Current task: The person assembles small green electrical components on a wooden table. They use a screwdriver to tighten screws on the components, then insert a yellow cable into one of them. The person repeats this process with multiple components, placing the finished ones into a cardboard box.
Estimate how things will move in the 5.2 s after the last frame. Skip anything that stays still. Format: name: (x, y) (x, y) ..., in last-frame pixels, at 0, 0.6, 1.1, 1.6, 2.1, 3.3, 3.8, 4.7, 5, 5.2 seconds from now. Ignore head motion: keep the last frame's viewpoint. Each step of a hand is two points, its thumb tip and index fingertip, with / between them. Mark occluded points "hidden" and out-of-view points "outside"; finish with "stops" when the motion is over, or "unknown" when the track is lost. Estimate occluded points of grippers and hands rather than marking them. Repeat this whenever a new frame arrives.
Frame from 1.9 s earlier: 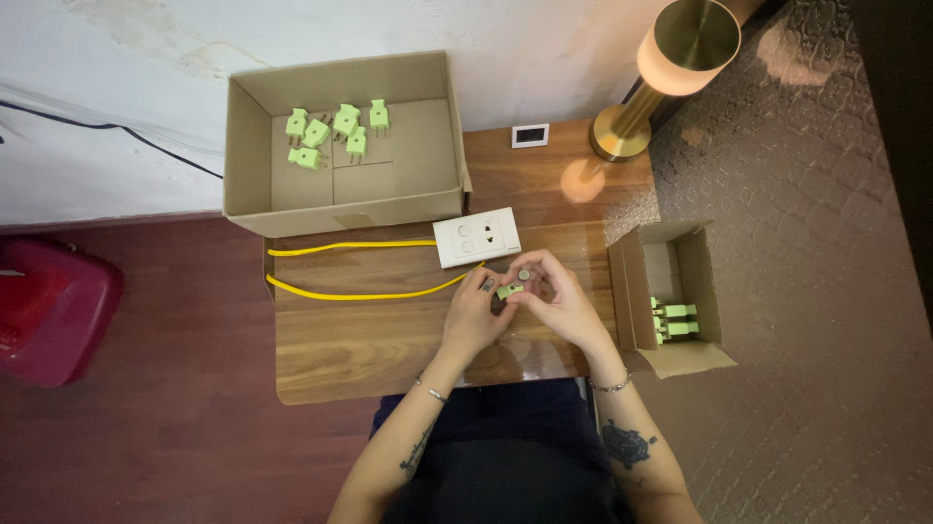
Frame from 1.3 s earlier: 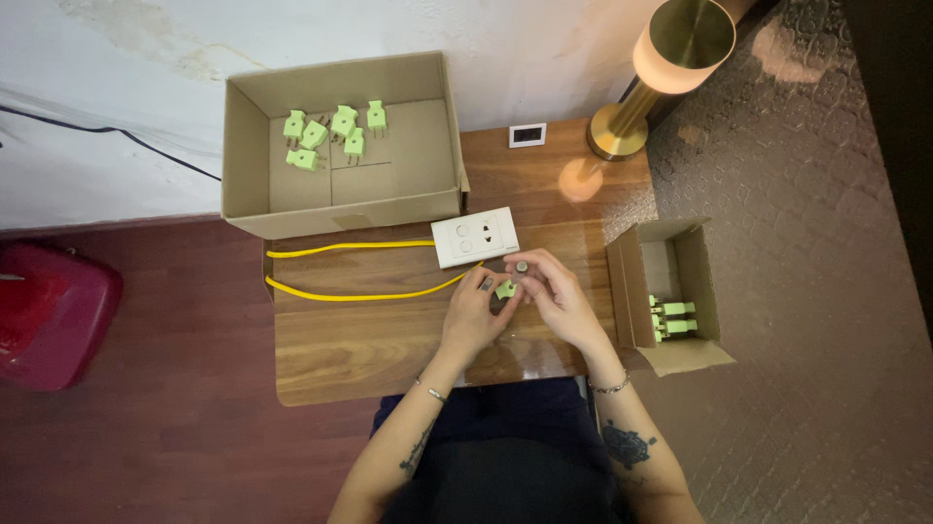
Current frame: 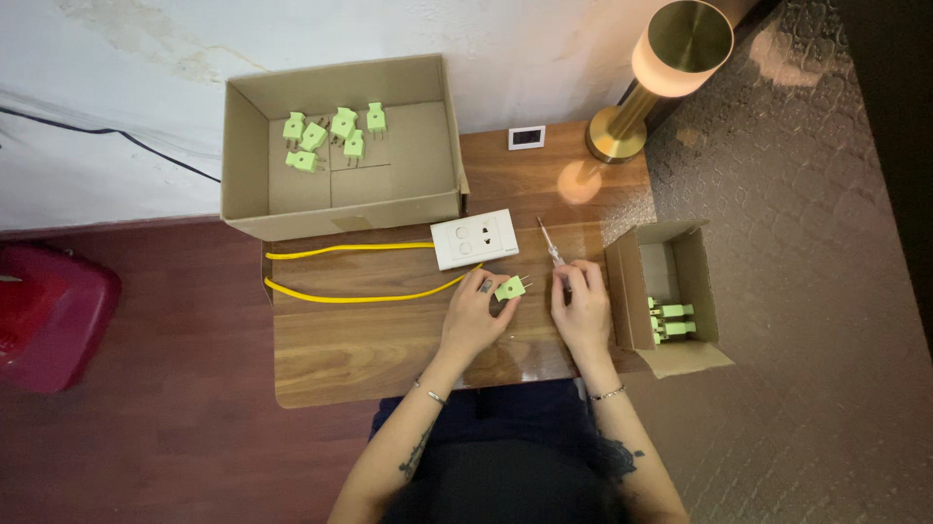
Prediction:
small metal plug prong: (525, 277) (525, 277) (525, 275) (526, 287) (527, 298) hidden (528, 299) stops
small metal plug prong: (528, 285) (528, 284) (527, 284) (528, 295) (528, 307) hidden (528, 306) stops
left hand: (516, 300)/(508, 282) (517, 301)/(508, 281) (518, 299)/(506, 281) (511, 319)/(508, 293) stops
right hand: (559, 278)/(559, 274) (543, 299)/(530, 291) (537, 294)/(532, 281) (530, 300)/(527, 284) (518, 313)/(518, 291) (529, 300)/(529, 280) (530, 287)/(530, 270) (529, 289)/(518, 282) (530, 286)/(520, 276) (532, 284)/(524, 277)

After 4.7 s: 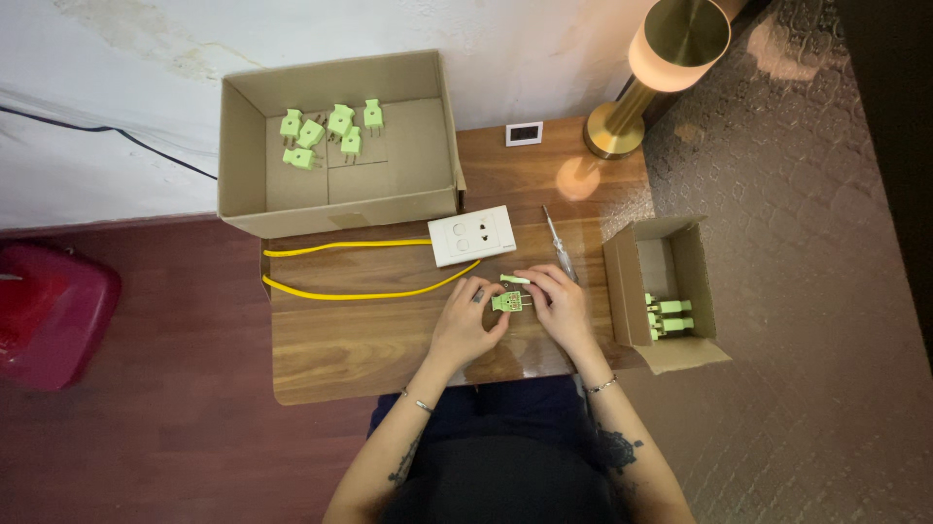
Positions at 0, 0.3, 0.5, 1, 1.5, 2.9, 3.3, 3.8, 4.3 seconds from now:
right hand: (526, 285)/(515, 278) (528, 281)/(518, 272) (529, 280)/(521, 273) (532, 278)/(525, 275) (537, 288)/(530, 284) (542, 289)/(541, 288) (540, 292)/(536, 288) (528, 311)/(526, 304) (533, 300)/(531, 299)

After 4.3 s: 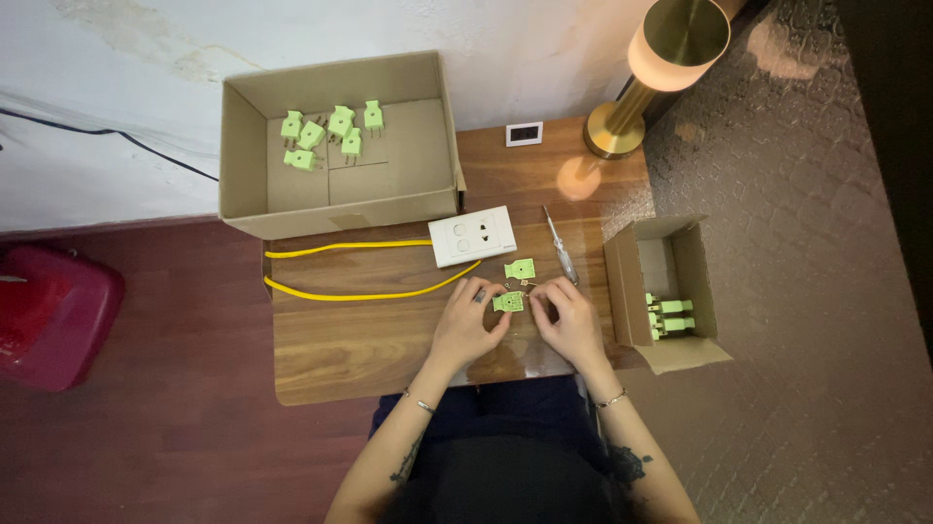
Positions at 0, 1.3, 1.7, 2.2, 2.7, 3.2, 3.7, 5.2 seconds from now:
left hand: (505, 317)/(504, 295) (462, 286)/(466, 277) (472, 296)/(474, 295) (476, 308)/(486, 306) (465, 311)/(481, 308) (475, 304)/(478, 307) stops
right hand: (533, 301)/(531, 300) (516, 313)/(517, 294) (515, 313)/(516, 293) (514, 314)/(516, 294) (514, 312)/(517, 293) (515, 311)/(516, 292) (530, 298)/(529, 288) (532, 304)/(522, 306)

